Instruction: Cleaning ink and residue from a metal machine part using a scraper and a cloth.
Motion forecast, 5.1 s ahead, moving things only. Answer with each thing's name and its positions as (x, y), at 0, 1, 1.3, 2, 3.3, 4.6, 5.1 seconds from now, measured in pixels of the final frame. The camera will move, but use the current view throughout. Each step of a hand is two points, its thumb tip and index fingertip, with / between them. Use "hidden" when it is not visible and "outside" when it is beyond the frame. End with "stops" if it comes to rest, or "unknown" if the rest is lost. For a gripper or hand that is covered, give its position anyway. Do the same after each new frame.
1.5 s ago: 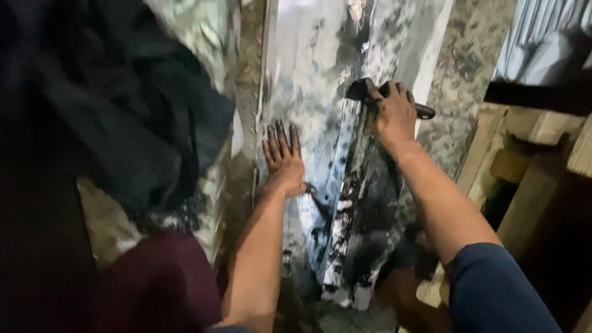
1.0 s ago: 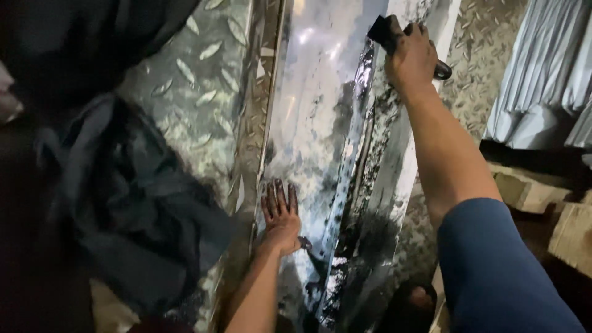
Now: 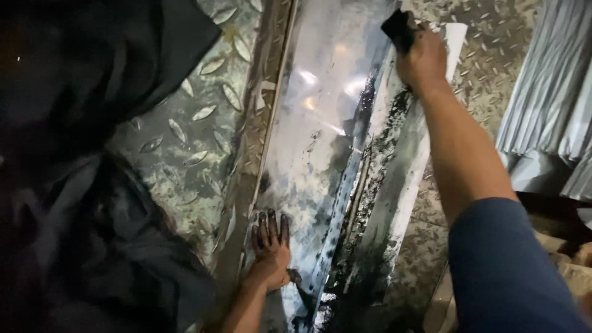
black hand scraper: (416, 53) (433, 59) (424, 55) (413, 94) (402, 121) (393, 116) (383, 96)
left hand: (284, 240)/(285, 218) (287, 255)/(283, 220) (284, 266)/(282, 224) (287, 261)/(288, 226) (298, 259)/(287, 210) (303, 253)/(288, 200) (298, 256)/(292, 206)
right hand: (407, 45)/(408, 32) (416, 39)/(408, 28) (411, 50)/(417, 25) (393, 77)/(385, 76) (381, 118)/(383, 107) (375, 97)/(383, 92) (362, 97)/(361, 85)

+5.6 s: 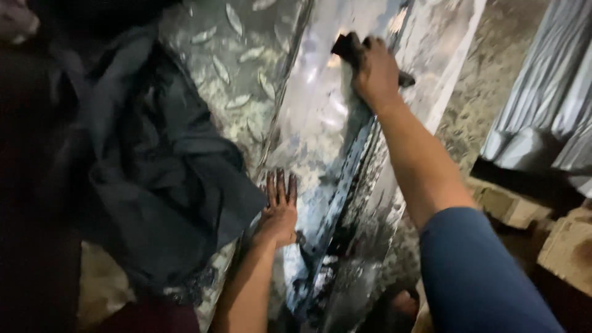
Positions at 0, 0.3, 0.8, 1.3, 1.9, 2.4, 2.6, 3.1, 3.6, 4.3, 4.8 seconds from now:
black hand scraper: (373, 63) (373, 50) (353, 79) (385, 79) (354, 109) (358, 105) (354, 111) (380, 139) (382, 154) (386, 157) (387, 160)
right hand: (360, 50)/(364, 41) (355, 48)/(361, 22) (343, 64)/(348, 61) (362, 84)/(372, 61) (340, 96)/(347, 96) (340, 103)/(347, 88) (342, 116)/(351, 97) (375, 129)/(373, 110) (367, 149)/(373, 128) (373, 158)/(376, 135) (375, 160)/(378, 135)

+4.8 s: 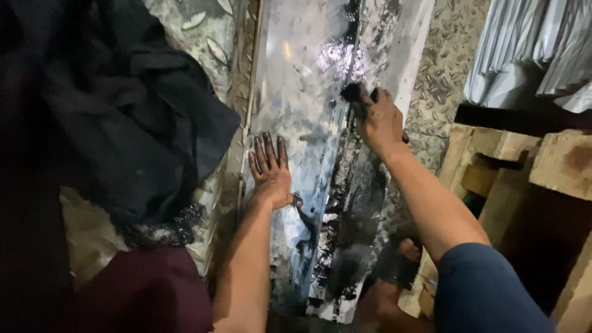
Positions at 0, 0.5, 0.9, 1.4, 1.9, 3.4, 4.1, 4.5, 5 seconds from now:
black hand scraper: (376, 114) (367, 125) (366, 130) (369, 142) (348, 161) (353, 183) (364, 182) (368, 180) (361, 213)
left hand: (288, 203)/(280, 141) (284, 201)/(277, 141) (287, 201)/(278, 140) (286, 200)/(278, 138) (289, 197)/(280, 138) (295, 197)/(283, 133) (292, 183)/(286, 132) (297, 193)/(287, 133) (297, 195)/(290, 135)
right hand: (363, 116)/(362, 90) (353, 123)/(354, 102) (349, 141)/(350, 119) (353, 151)/(353, 131) (331, 162)/(324, 154) (341, 196)/(327, 178) (351, 180)/(340, 164) (346, 194)/(348, 188) (335, 215)/(338, 202)

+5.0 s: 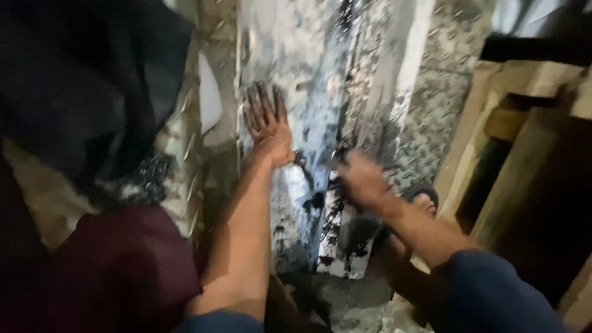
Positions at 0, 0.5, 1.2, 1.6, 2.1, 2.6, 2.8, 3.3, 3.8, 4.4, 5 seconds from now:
black hand scraper: (361, 167) (360, 157) (361, 173) (359, 180) (355, 155) outside outside outside outside outside outside
left hand: (292, 155)/(276, 89) (290, 155)/(273, 91) (294, 147)/(276, 83) (289, 147)/(274, 79) (290, 154)/(274, 89) (287, 154)/(273, 90) (296, 160)/(275, 100) (286, 143)/(275, 117) (295, 154)/(275, 112) (286, 135)/(274, 96) (292, 151)/(274, 102)
right hand: (333, 172)/(337, 158) (347, 170)/(331, 154) (345, 178)/(337, 171) (343, 185)/(333, 171) (348, 165)/(329, 153) outside outside outside outside outside outside

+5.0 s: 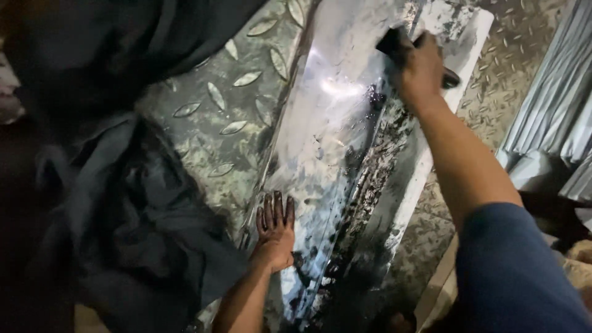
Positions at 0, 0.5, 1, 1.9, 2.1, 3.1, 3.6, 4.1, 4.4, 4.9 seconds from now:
black hand scraper: (417, 61) (375, 65) (377, 54) (376, 53) (361, 69) (347, 142) (370, 103) (406, 106) (426, 137) (417, 164)
left hand: (291, 243)/(287, 199) (293, 241)/(286, 198) (290, 237)/(287, 194) (288, 225)/(287, 195) (293, 240)/(288, 196) (288, 233)/(295, 196) (284, 218)/(290, 199) (298, 231)/(289, 182) (297, 233)/(299, 182) (298, 236)/(298, 184)
right hand: (398, 61)/(398, 34) (357, 56)/(359, 29) (366, 54)/(361, 21) (369, 47)/(369, 20) (353, 76)/(348, 56) (333, 140)/(331, 130) (355, 116)/(356, 101) (398, 109)/(387, 91) (406, 134)/(396, 119) (394, 160)/(383, 140)

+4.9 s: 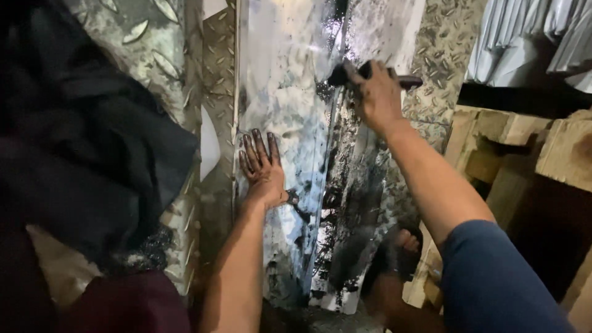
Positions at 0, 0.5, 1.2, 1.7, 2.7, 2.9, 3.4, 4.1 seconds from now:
black hand scraper: (373, 79) (374, 106) (438, 157) (411, 191) stops
maroon cloth: (130, 303) (130, 303) (130, 303) (130, 303) (324, 173) (297, 206) (287, 184) (283, 64)
left hand: (286, 190)/(270, 138) (287, 184)/(267, 135) (281, 187)/(269, 131) (295, 173)/(275, 136) (290, 207)/(254, 173) (268, 228)/(263, 177) (266, 223)/(258, 175) (265, 232)/(253, 175)
right hand: (360, 83)/(344, 63) (365, 117)/(340, 94) (422, 148)/(437, 145) (356, 196)/(373, 179) (325, 192)/(343, 180) (291, 221)/(287, 196) (282, 207)/(284, 190) (274, 102)/(278, 92)

